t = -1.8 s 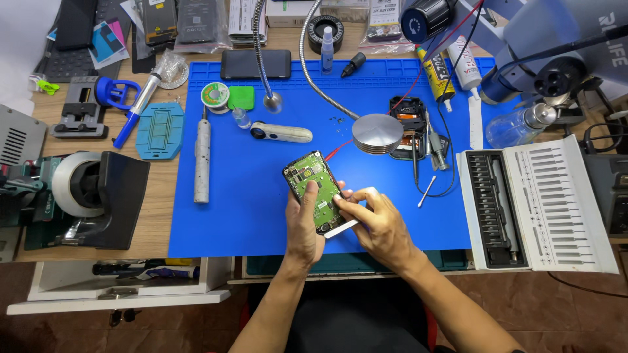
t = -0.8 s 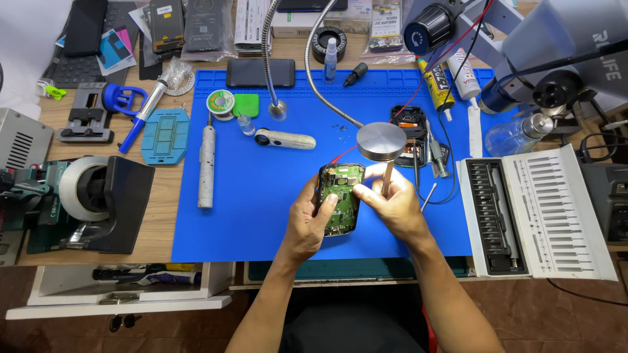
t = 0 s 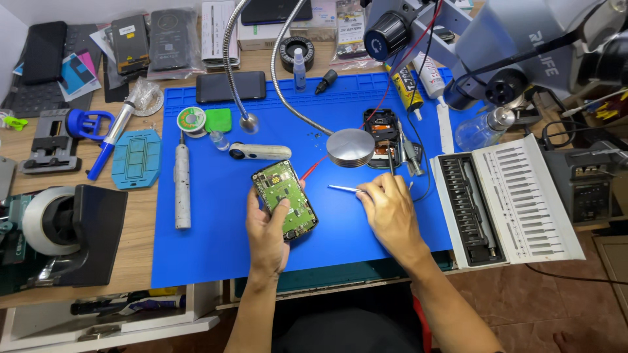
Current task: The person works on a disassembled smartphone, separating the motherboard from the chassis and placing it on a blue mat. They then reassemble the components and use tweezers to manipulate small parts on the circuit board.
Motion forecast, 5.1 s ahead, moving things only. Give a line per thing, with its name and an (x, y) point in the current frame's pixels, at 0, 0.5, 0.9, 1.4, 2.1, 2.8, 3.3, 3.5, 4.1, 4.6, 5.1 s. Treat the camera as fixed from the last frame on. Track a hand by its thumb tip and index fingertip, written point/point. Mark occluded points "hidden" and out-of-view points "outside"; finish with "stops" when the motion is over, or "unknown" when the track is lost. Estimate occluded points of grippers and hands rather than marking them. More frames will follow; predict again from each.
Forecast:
opened phone with green circuit board: (285, 200) (306, 206) (316, 210) (303, 209) (300, 208) (300, 207) (300, 207) (301, 208) (263, 205) stops
small black frame with copper flex cable: (384, 145) (384, 145) (384, 145) hidden hidden hidden (388, 150) (388, 156) (375, 160) (341, 177) (337, 175)
left hand: (287, 200)/(269, 174) (315, 211)/(311, 185) (325, 216)/(322, 189) (311, 213)/(301, 185) (307, 212)/(296, 183) (307, 211)/(295, 183) (307, 210)/(296, 183) (307, 211)/(298, 183) (269, 192)/(246, 175) (270, 195)/(243, 182) (290, 195)/(278, 167)
right hand: (358, 192)/(360, 189) (341, 181)/(344, 172) (317, 200)/(324, 191) (375, 141)/(395, 125) (362, 169)/(370, 143) (370, 144)/(389, 130) (376, 149)/(384, 143) (373, 159)/(381, 155) (367, 180)/(380, 143) (338, 194)/(344, 160) (328, 193)/(348, 165)

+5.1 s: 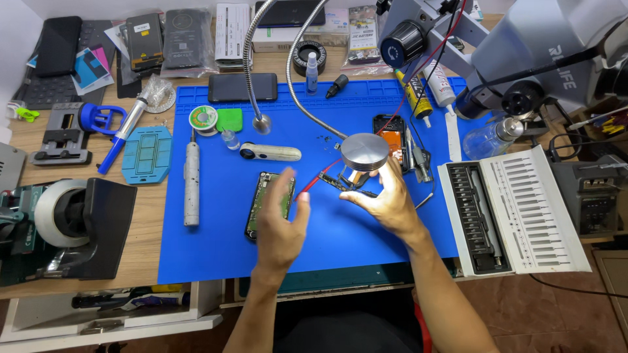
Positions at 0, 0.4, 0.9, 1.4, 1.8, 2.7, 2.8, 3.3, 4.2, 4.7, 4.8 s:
small black frame with copper flex cable: (349, 178) (340, 172) (338, 172) (343, 173) (338, 172) (347, 178) (346, 178) (344, 178) (336, 176) (316, 162) (313, 162)
left hand: (303, 195)/(292, 167) (332, 174)/(341, 161) (340, 179)/(340, 161) (339, 181)/(341, 162) (343, 182)/(340, 158) (342, 186)/(337, 158) (343, 186)/(337, 158) (342, 185)/(337, 161) (326, 179)/(322, 158) (298, 172)/(299, 153) (294, 172)/(296, 154)
right hand: (340, 196)/(361, 169) (347, 181)/(366, 172) (350, 179)/(368, 172) (352, 179)/(369, 172) (351, 177)/(362, 174) (353, 177)/(354, 174) (353, 176)/(353, 175) (352, 179)/(354, 182) (351, 178)/(348, 181) (384, 183)/(385, 168) (370, 201)/(375, 183)

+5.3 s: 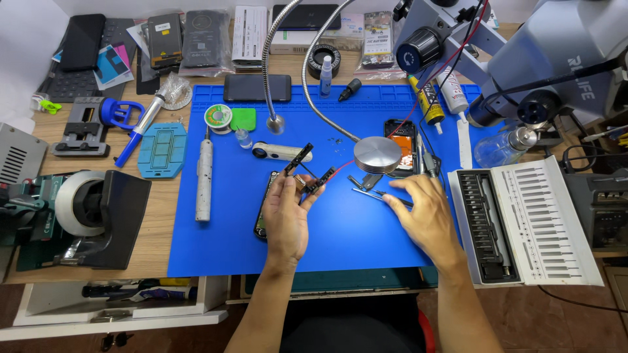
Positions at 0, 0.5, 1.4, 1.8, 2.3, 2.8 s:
small black frame with copper flex cable: (307, 175) (348, 203) (344, 198) (348, 200) (372, 205) (381, 206)
white cotton swab: (438, 200) (438, 200) (444, 210) (451, 194) (571, 151) (566, 142)
left hand: (292, 180)/(296, 167) (339, 208)/(338, 187) (332, 204)/(327, 179) (337, 205)/(332, 179) (363, 207)/(358, 184) (372, 207)/(367, 184)
right hand: (385, 197)/(390, 187) (384, 153)/(380, 152) (443, 210)/(444, 209) (434, 196)/(432, 193) (536, 154)/(533, 156) (539, 147)/(535, 147)

